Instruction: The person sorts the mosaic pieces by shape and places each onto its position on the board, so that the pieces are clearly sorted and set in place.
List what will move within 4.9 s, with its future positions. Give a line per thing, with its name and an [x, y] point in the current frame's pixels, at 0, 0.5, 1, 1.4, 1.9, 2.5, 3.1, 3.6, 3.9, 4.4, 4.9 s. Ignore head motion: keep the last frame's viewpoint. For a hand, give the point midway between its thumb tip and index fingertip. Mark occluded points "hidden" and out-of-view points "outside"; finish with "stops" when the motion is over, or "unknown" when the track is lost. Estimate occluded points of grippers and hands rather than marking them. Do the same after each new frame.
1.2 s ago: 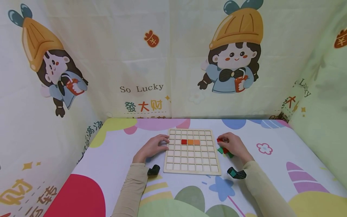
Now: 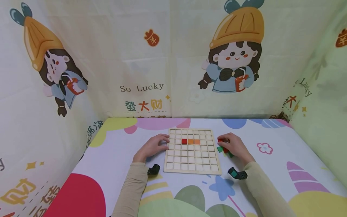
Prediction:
red square tile: [220, 140] [217, 136] [211, 137] [206, 139] [204, 141] stops
right hand: [219, 142] [215, 137] [210, 139] [205, 142] [204, 143] stops

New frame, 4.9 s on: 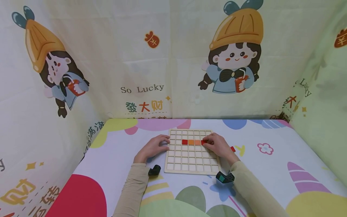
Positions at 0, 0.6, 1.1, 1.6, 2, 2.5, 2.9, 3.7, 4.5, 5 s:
green quarter-circle tile: [231, 155] [231, 155] [231, 155] [231, 155] [231, 155] [231, 155] [230, 156] [228, 159] [228, 159] [219, 148]
right hand: [203, 144] [214, 144] [233, 148] [235, 151] [234, 151] [232, 153] [229, 158] [229, 162] [228, 161] [220, 151]

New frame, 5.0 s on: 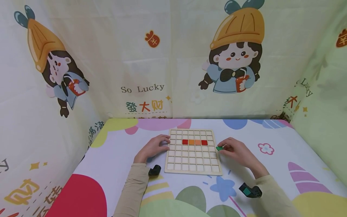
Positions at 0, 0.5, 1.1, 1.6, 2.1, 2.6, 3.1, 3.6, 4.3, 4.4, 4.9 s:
green quarter-circle tile: [220, 148] [209, 147] [200, 145] [195, 143] [189, 144] [186, 147] stops
right hand: [220, 151] [209, 150] [200, 147] [194, 145] [188, 146] [185, 149] [184, 149] [184, 148] [185, 148] stops

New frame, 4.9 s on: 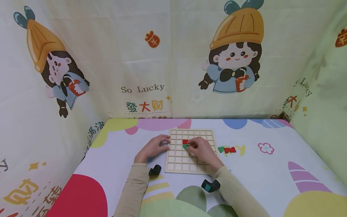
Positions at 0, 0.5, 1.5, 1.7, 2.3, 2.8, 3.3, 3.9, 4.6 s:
green quarter-circle tile: [221, 149] [221, 150] [221, 150] [221, 149] [220, 148] [221, 146] [220, 146] [219, 145] [215, 140]
right hand: [188, 147] [215, 147] [221, 151] [222, 151] [220, 150] [221, 148] [220, 148] [220, 148] [216, 142]

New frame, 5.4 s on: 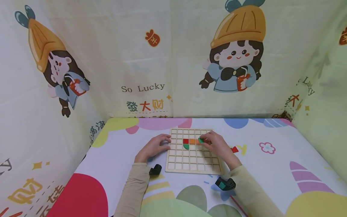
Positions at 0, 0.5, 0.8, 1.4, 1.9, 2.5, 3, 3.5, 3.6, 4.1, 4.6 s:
green quarter-circle tile: [201, 141] [197, 143] [195, 144] [194, 145] stops
right hand: [201, 142] [195, 145] [194, 146] [193, 146] [193, 148] [192, 148] [192, 148] [192, 148] [192, 148] [197, 146] [216, 146]

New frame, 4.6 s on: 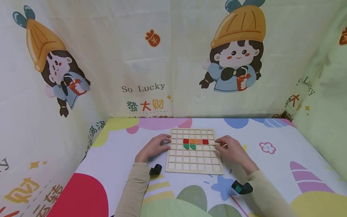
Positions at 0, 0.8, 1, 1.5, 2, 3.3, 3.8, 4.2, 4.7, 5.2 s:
red quarter-circle tile: [235, 150] [235, 150] [235, 150] [235, 148] [236, 147] [235, 147] [233, 142] [224, 140] [214, 140] [205, 140]
right hand: [216, 146] [236, 151] [235, 151] [233, 150] [238, 150] [235, 150] [233, 146] [224, 144] [214, 142] [207, 142]

